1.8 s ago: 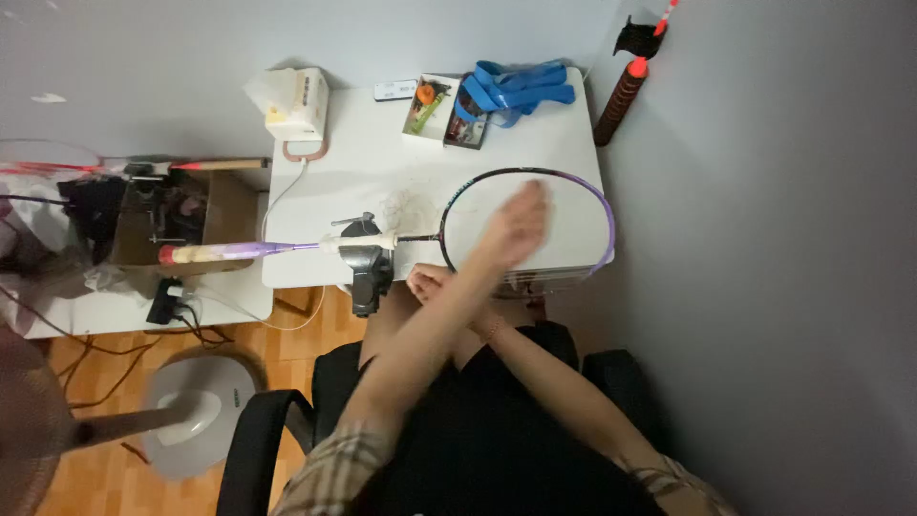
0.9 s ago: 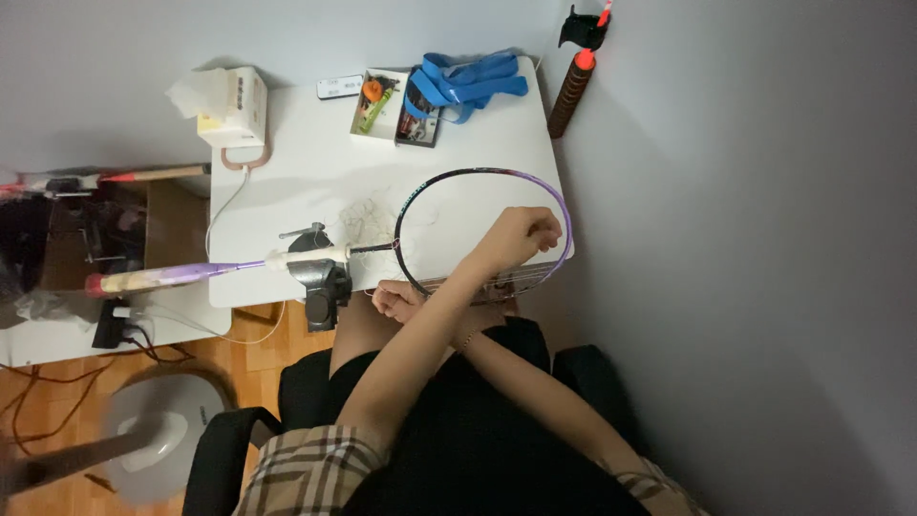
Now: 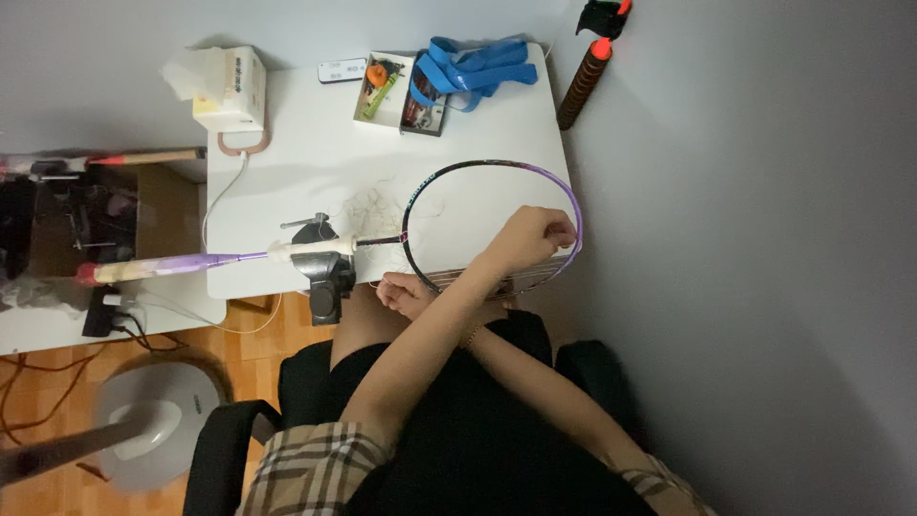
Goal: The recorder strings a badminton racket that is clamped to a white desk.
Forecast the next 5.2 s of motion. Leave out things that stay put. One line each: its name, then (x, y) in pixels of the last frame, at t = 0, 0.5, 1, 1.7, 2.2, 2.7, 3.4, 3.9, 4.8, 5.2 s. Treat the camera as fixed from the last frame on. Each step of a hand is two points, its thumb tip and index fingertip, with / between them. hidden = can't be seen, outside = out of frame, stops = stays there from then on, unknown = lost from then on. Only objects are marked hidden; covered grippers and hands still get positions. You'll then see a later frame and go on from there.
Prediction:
white badminton string: (447, 267) (460, 273) (480, 279) (523, 302) (493, 302) (455, 286) (446, 295) (469, 363) (479, 362) (506, 381)
left hand: (567, 237)/(571, 236) (584, 246)/(583, 237) (599, 247)/(599, 249) (535, 343)/(539, 357) (508, 349)/(514, 372) (247, 266)/(281, 266) (327, 271)/(348, 296) (503, 321)/(512, 339) (475, 363)/(463, 384) (529, 333)/(525, 366)
right hand: (380, 287)/(391, 302) (385, 317)/(397, 317) (526, 331)/(527, 314) (537, 321)/(531, 330) (409, 475)/(382, 493) (593, 246)/(599, 249) (633, 278)/(620, 287) (427, 445)/(409, 460) (621, 278)/(615, 301) (434, 465)/(428, 481)

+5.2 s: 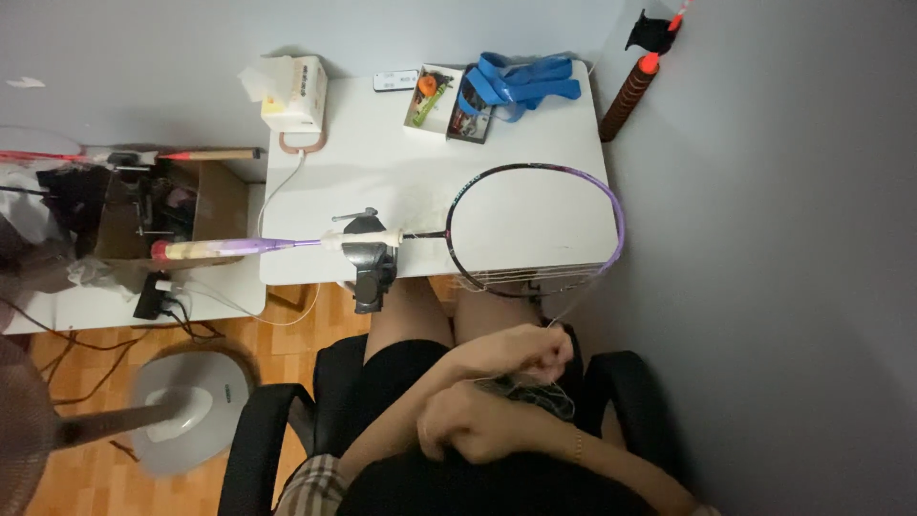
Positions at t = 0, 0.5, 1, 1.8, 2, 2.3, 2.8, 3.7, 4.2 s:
white badminton string: (530, 376) (276, 368) (519, 361) (536, 385) (505, 364) (526, 380) (443, 335) (457, 354) (417, 335)
left hand: (554, 331)/(548, 364) (116, 312)/(158, 349) (536, 344)/(546, 366) (536, 389)/(532, 398) (513, 324)/(507, 341) (540, 323)/(524, 362) (404, 330)/(401, 355) (414, 301)/(430, 318) (338, 317)/(350, 320)
right hand: (457, 453)/(451, 467) (649, 247)/(635, 227) (460, 421)/(475, 427) (665, 274)/(655, 298) (591, 387)/(599, 389) (463, 470)/(468, 472) (646, 254)/(610, 245) (468, 443)/(452, 463) (534, 283)/(499, 279)

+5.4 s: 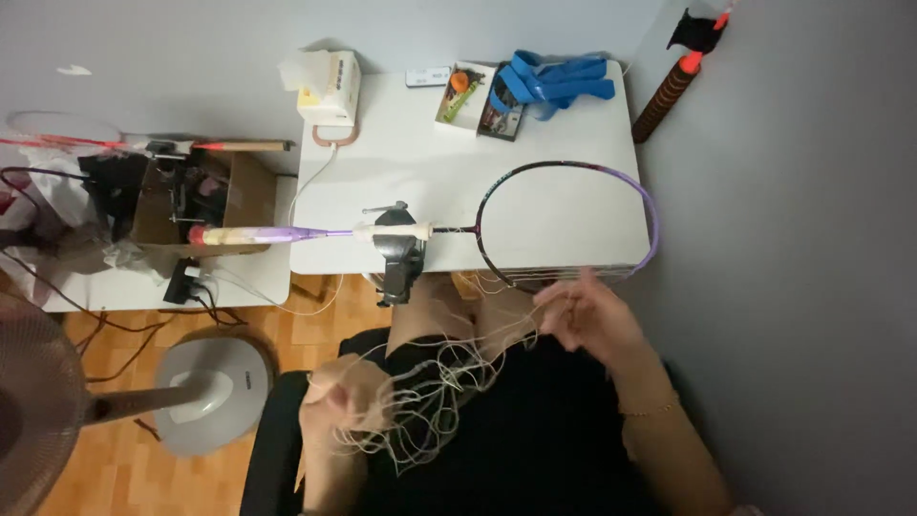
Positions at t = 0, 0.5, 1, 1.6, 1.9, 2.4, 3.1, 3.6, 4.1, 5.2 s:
white badminton string: (430, 387) (502, 368) (538, 347) (488, 307) (505, 298) (486, 303) (471, 305) (472, 317) (488, 305) (521, 301)
left hand: (333, 404)/(347, 422) (469, 350)/(459, 334) (519, 345)/(527, 341) (423, 306)/(426, 310) (529, 360)/(539, 367) (413, 305)/(416, 303) (365, 299)/(377, 297) (401, 319)/(414, 342) (483, 336)/(488, 329) (484, 271)/(484, 279)
right hand: (594, 268)/(545, 295) (663, 261)/(651, 268) (461, 451)/(446, 462) (604, 282)/(589, 301) (473, 427)/(464, 432) (517, 373)/(503, 376) (584, 306)/(570, 320) (555, 308)/(536, 300) (477, 423)/(452, 420) (638, 265)/(633, 267)

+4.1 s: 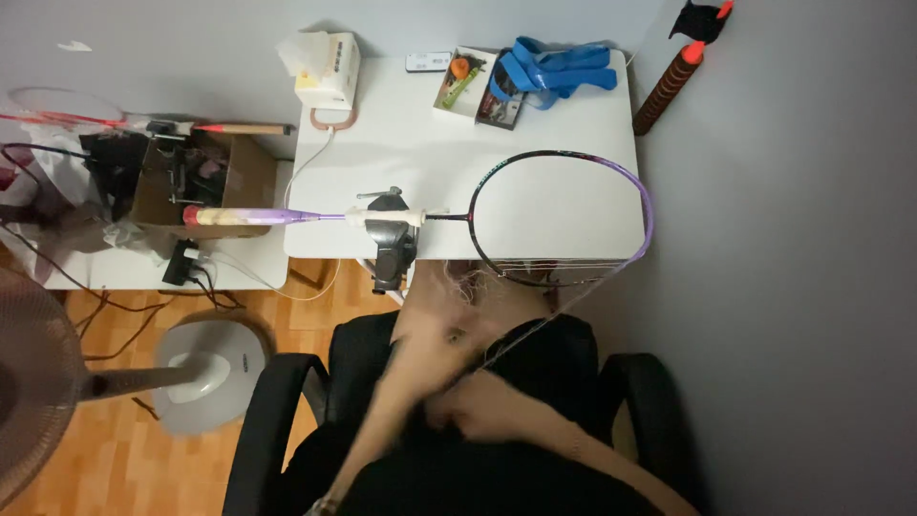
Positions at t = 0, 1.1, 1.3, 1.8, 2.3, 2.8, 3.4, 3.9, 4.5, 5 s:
white badminton string: (484, 298) (517, 296) (508, 294) (480, 300) (507, 289) (548, 281) (569, 287) (567, 282) (560, 281) (554, 282)
left hand: (477, 329)/(482, 322) (482, 265)/(482, 273) (457, 284)/(461, 285) (442, 313)/(431, 291) (510, 315)/(507, 278) (592, 310)/(592, 292) (610, 308)/(621, 300) (575, 322)/(589, 319) (570, 323)/(593, 312) (569, 320)/(576, 306)
right hand: (469, 416)/(444, 412) (636, 264)/(631, 266) (639, 263)/(629, 270) (636, 265)/(629, 269) (565, 319)/(548, 313) (674, 296)/(658, 295) (680, 313)/(679, 307) (657, 242)/(655, 238) (656, 240)/(657, 235) (646, 238)/(646, 224)

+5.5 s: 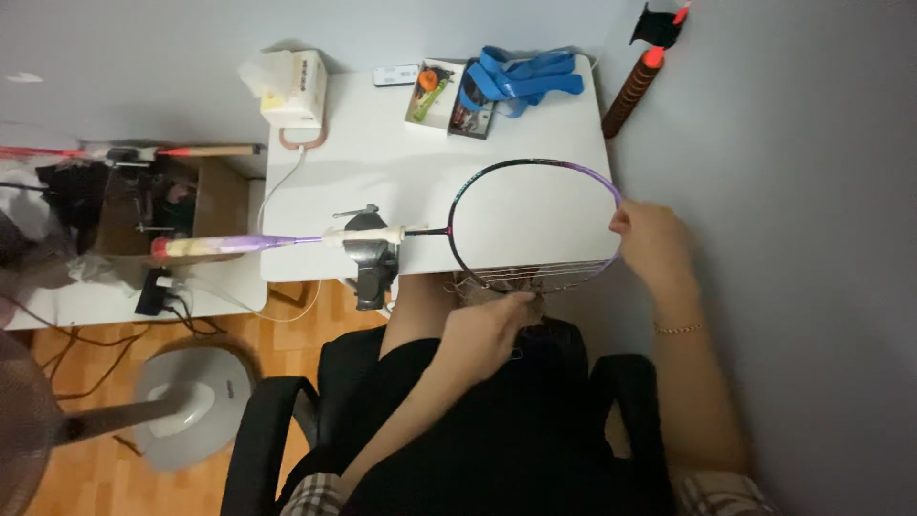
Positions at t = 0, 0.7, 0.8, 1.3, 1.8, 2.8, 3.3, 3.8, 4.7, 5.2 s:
white badminton string: (523, 280) (490, 294) (486, 295) (487, 298) (484, 299) (465, 282) (466, 288) (437, 309) (442, 309) (336, 315)
left hand: (517, 316)/(529, 290) (434, 253)/(433, 246) (433, 249)/(430, 246) (442, 260)/(440, 247) (444, 275)/(448, 251) (382, 270)/(377, 259) (206, 330)/(190, 320) (415, 333)/(428, 327) (430, 321)/(448, 328) (34, 437)/(66, 416)
right hand: (616, 222)/(618, 223) (446, 252)/(443, 258) (443, 256)/(440, 257) (466, 250)/(469, 247) (469, 250)/(469, 248) (427, 267)/(432, 255) (382, 289)/(391, 284) (340, 470)/(339, 479) (398, 450)/(381, 467) (411, 285)/(402, 274)

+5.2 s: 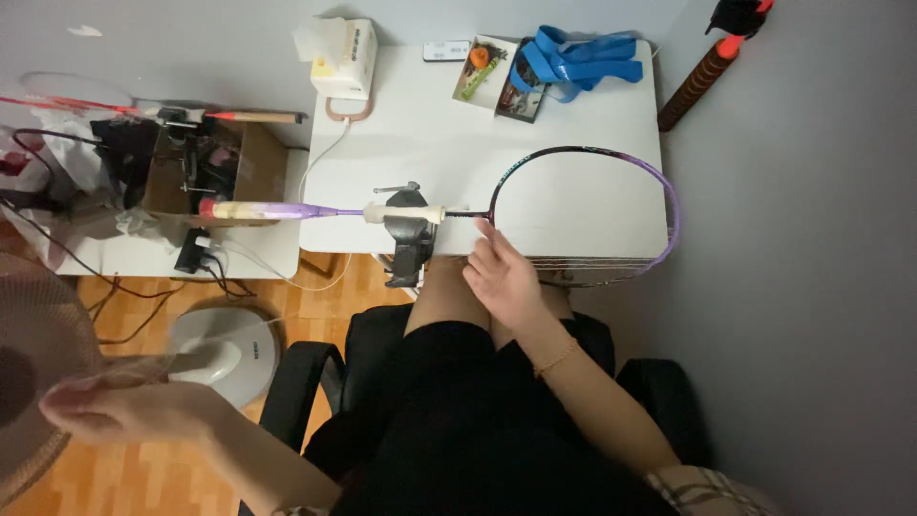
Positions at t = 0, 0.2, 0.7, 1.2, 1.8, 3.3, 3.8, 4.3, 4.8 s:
white badminton string: (372, 291) (386, 337) (366, 309) (471, 303) (488, 295) (469, 322) (473, 330) (475, 299) (481, 309)
left hand: (89, 384)/(117, 366) (279, 307)/(279, 300) (234, 312)/(255, 301) (467, 347)/(474, 331) (472, 244)/(480, 242) (433, 299)/(449, 301) (433, 337)/(444, 334) (453, 282)/(466, 283) (443, 318)/(455, 318)
right hand: (450, 266)/(442, 254) (395, 409)/(370, 421) (452, 285)/(434, 282) (478, 375)/(448, 397) (517, 385)/(497, 388) (451, 412)/(438, 422) (479, 278)/(475, 252) (475, 362)/(459, 361) (466, 326)/(463, 331)

